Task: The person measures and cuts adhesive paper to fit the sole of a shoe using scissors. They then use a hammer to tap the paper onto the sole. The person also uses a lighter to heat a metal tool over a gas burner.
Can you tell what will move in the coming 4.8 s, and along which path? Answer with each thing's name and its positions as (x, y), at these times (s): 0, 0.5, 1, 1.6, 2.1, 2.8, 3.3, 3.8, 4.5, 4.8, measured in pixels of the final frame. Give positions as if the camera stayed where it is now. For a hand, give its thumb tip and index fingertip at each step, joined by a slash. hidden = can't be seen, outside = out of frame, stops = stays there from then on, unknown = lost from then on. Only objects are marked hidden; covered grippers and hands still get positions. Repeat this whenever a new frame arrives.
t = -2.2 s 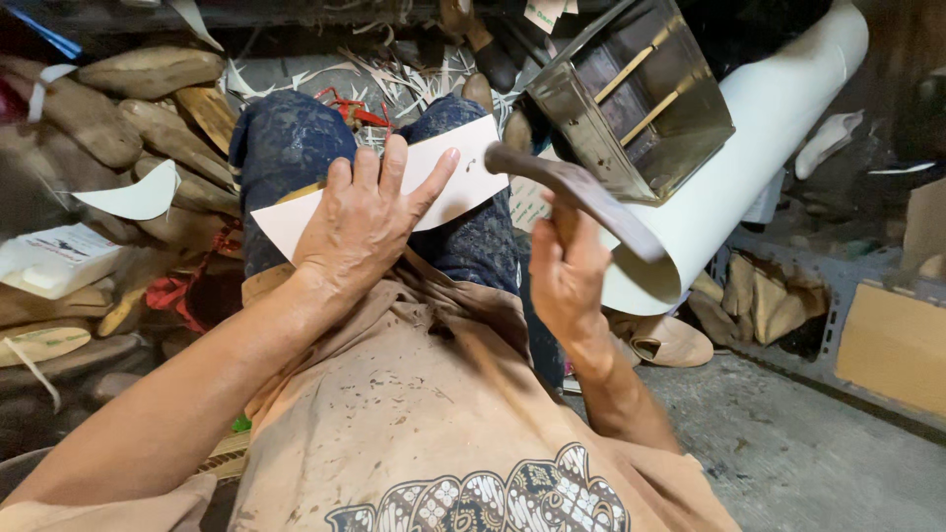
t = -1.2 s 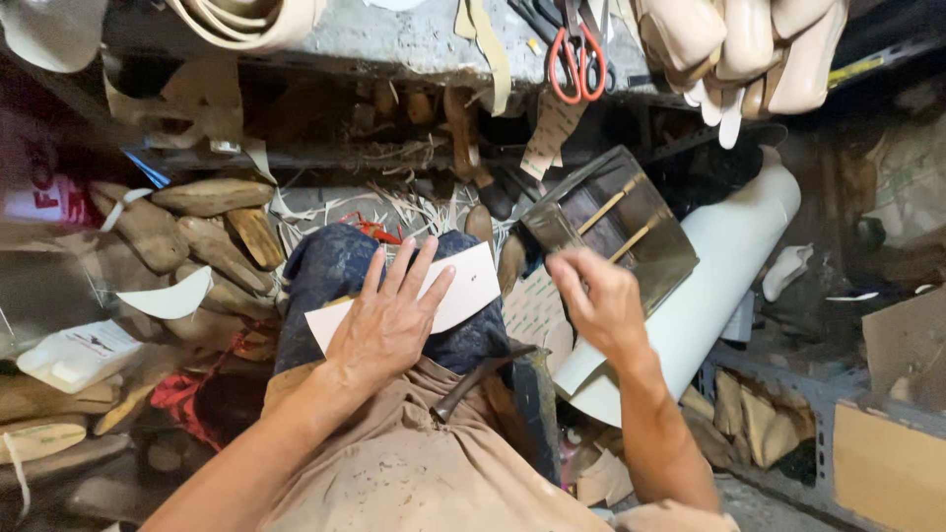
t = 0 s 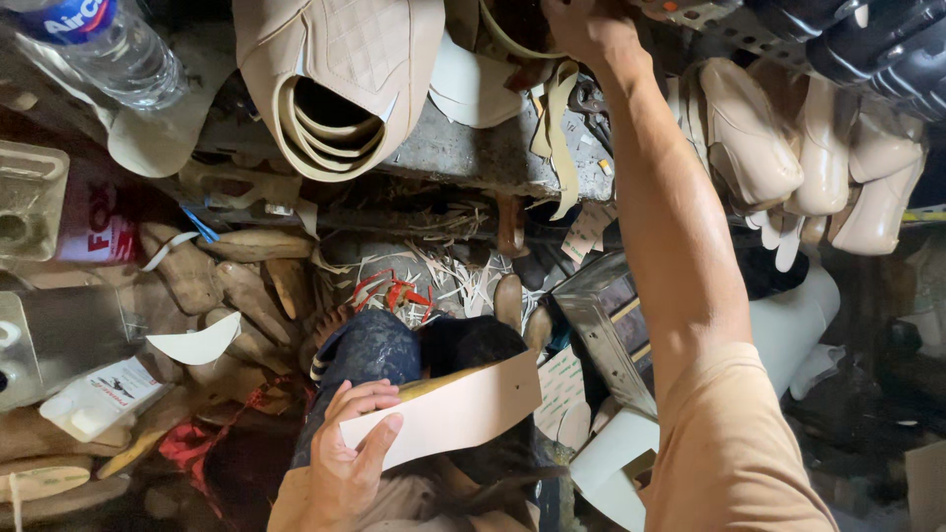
cobbler's hammer with wooden handle: (499, 514) (499, 514) (499, 514) (499, 514) (545, 520) (492, 433) (481, 472) stops
golden-brown wooden shoe last: (432, 386) (444, 409) (455, 422) hidden hidden hidden hidden (591, 497) hidden hidden
pale pink insole sheet: (443, 414) (459, 426) (462, 432) (452, 440) (459, 436) (473, 427) (463, 415) (564, 412) hidden hidden
left hand: (397, 425)/(399, 412) (413, 438)/(416, 425) (414, 448)/(427, 432) (406, 436)/(413, 420) (407, 433)/(417, 422) (402, 436)/(416, 425) (454, 443)/(497, 397) outside/(564, 475) (441, 467)/(447, 435) (445, 466)/(453, 436)

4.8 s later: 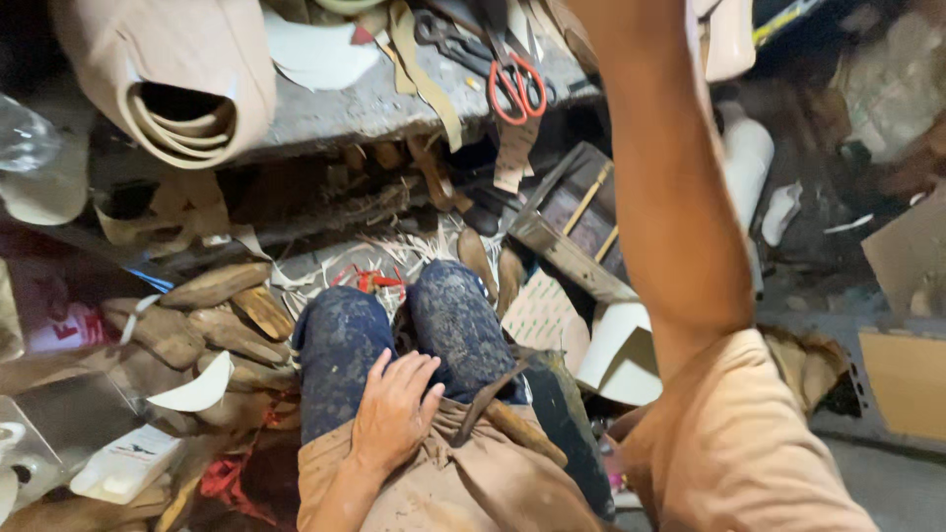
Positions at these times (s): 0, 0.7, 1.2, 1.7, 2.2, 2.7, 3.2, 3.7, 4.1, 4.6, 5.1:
large green-printed Duratex sheet: (545, 319) (545, 326) (549, 282) (530, 285) (390, 355) (392, 339) (431, 353) (407, 376) (365, 311) (357, 284) (383, 286)
brown wooden shoe last marked 38: (436, 174) (436, 174) (436, 174) (436, 174) (436, 174) (457, 202) (617, 291) (594, 330) (540, 354) (543, 350) (521, 335)
left hand: (442, 396)/(441, 369) (436, 391)/(435, 370) (458, 378)/(452, 352) (496, 375)/(495, 415) (366, 416)/(375, 438) (370, 376)/(376, 395) (390, 385)/(398, 374) (407, 398)/(431, 353) (312, 390)/(370, 324) (311, 316)/(301, 301) (363, 299)/(354, 281)
right hand: (494, 10)/(511, 2) (539, 364)/(534, 350) (559, 321)/(551, 335) (594, 302)/(564, 284) (435, 192)/(451, 168) (458, 206)/(463, 205) (655, 339)/(618, 300) (617, 376)/(589, 330) (560, 398)/(560, 366) (562, 398)/(567, 337) (547, 386)/(553, 331)

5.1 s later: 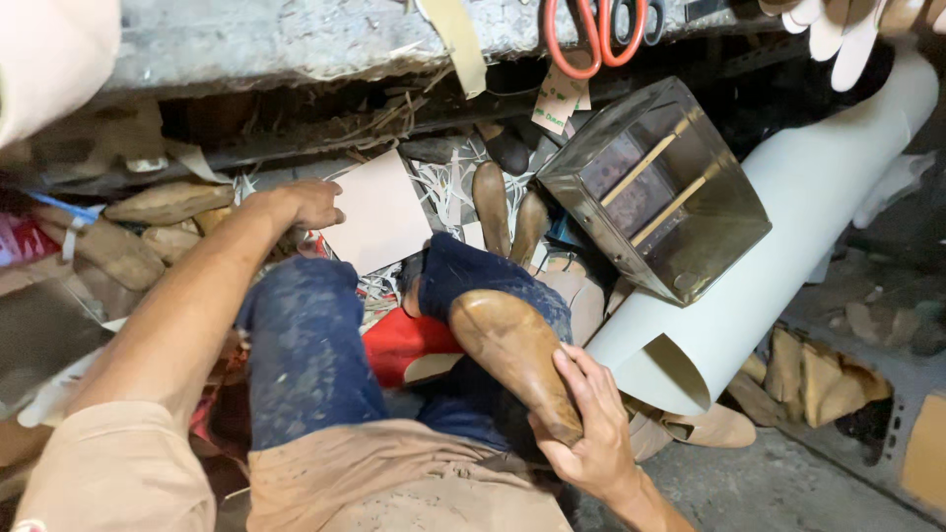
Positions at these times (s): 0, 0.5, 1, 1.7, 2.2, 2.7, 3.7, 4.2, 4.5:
large green-printed Duratex sheet: (375, 213) (375, 198) (410, 228) (309, 488) outside outside (317, 467) (285, 494) (283, 489)
brown wooden shoe last marked 38: (517, 362) (516, 383) (533, 336) (477, 459) (305, 471) (378, 423) (322, 431) (283, 406) (303, 387)
left hand: (348, 228)/(342, 198) (414, 228)/(427, 220) (365, 253)/(369, 219) (270, 482)/(251, 457) outside/(239, 464) (221, 469)/(240, 440) (251, 471)/(262, 413) (282, 470)/(260, 427) (273, 448)/(265, 417)
right hand: (535, 423)/(560, 365) (541, 444)/(572, 369) (552, 408)/(591, 348) outside/(493, 513) outside/(341, 498) (416, 520)/(409, 446) outside/(352, 472) (330, 526)/(332, 461) (417, 470)/(402, 400)

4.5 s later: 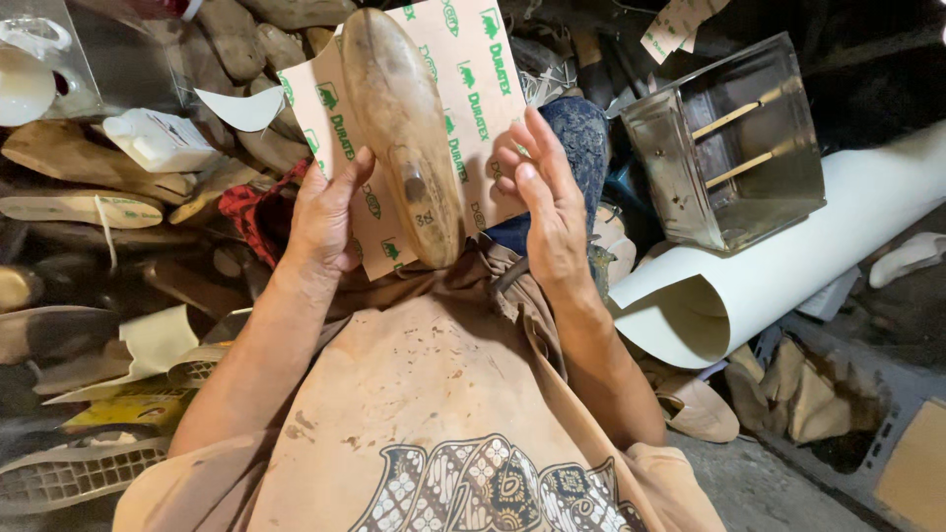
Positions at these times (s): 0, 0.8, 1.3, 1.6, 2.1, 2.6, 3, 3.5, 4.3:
large green-printed Duratex sheet: (414, 136) (284, 124) (720, 216) (717, 160) outside outside stops
brown wooden shoe last marked 38: (402, 140) (473, 278) stops
long green-printed Duratex strip: hidden hidden hidden hidden hidden (670, 43) (655, 48) (618, 97) (568, 258)
bunch of green-printed Duratex offcuts: (680, 22) (680, 22) (680, 22) (680, 22) (680, 22) (678, 35) (672, 36) (592, 44) (473, 128)
left hand: (374, 161)/(371, 139) (223, 184)/(274, 190) (497, 127)/(489, 119) (532, 156)/(529, 153) (506, 164)/(486, 167) (436, 231)/(436, 202) (531, 146)/(530, 131) (585, 81)/(606, 57) (438, 115)/(457, 90)
right hand: (523, 180)/(524, 123) (547, 301)/(540, 227) (724, 279)/(725, 262) (701, 220)/(711, 219) (647, 3)/(631, 22) (692, 36)/(681, 52) (662, 66)/(661, 63) (628, 240)/(639, 199) (596, 267)/(589, 245)

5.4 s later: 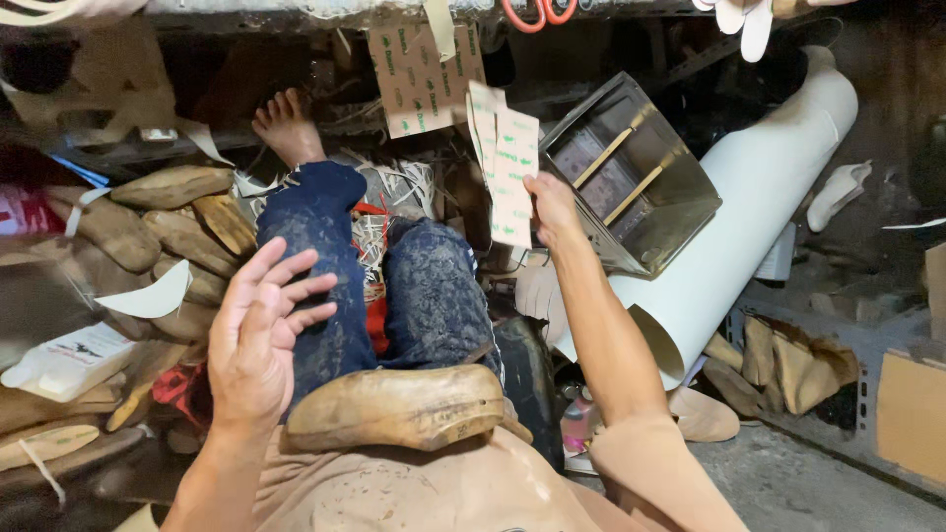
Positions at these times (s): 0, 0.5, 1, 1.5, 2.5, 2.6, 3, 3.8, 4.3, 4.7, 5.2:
brown wooden shoe last marked 38: (396, 409) (396, 409) (398, 380) (333, 417) (234, 421) (240, 404) (251, 391) (244, 401) (240, 454) (303, 422) (381, 354)
long green-printed Duratex strip: (513, 177) (472, 219) (216, 483) (187, 459) (66, 373) (90, 373) (103, 367) (107, 370) (51, 408) (143, 370) (281, 271)
bunch of green-printed Duratex offcuts: (488, 133) (455, 84) stops
left hand: (272, 300)/(283, 250) (301, 306)/(309, 234) (91, 484)/(211, 375) outside/(234, 405) (112, 481)/(194, 372) (118, 436)/(197, 357) (125, 419)/(210, 344) (111, 433)/(215, 358) outside/(163, 385) outside/(298, 388) (380, 468)/(312, 339)
right hand: (523, 175)/(522, 174) (492, 225)/(492, 237) (447, 430)/(406, 367) outside/(357, 432) (386, 513)/(359, 434) (380, 510)/(362, 432) (369, 487)/(366, 430) (367, 498)/(362, 445) outside/(334, 499) outside/(370, 430) (456, 450)/(415, 409)

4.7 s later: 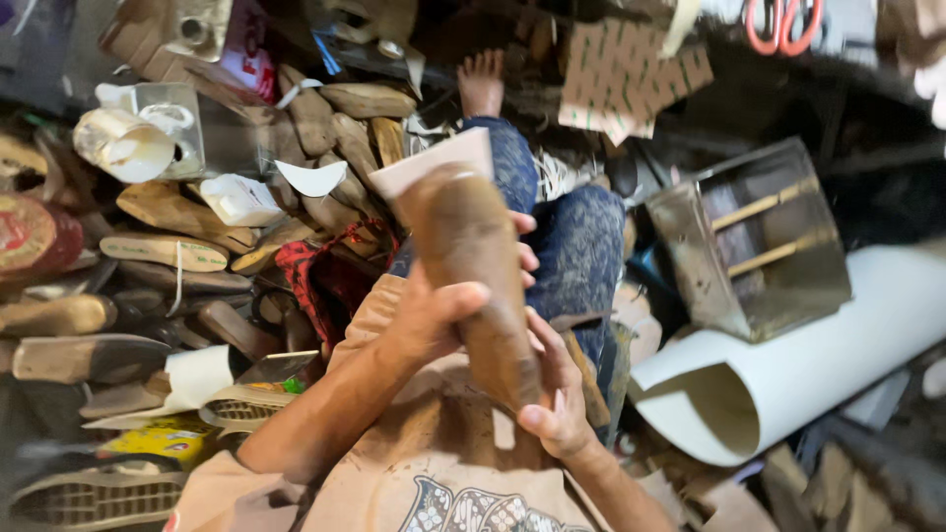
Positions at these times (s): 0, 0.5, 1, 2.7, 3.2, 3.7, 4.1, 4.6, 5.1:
brown wooden shoe last marked 38: (476, 281) (537, 269) hidden (455, 170) hidden hidden hidden hidden hidden
long green-printed Duratex strip: (436, 163) (529, 150) (540, 222) (519, 191) (524, 200) (520, 204) (531, 209) stops
left hand: (482, 305)/(523, 230) (563, 316)/(535, 207) (535, 221)/(599, 228) (525, 203)/(583, 191) (531, 212)/(585, 191) (530, 210)/(580, 193) (539, 213)/(583, 191) (541, 218)/(587, 195) (541, 219)/(602, 213)
right hand: (527, 419)/(520, 315) (571, 374)/(540, 331) (632, 266)/(640, 247) unknown

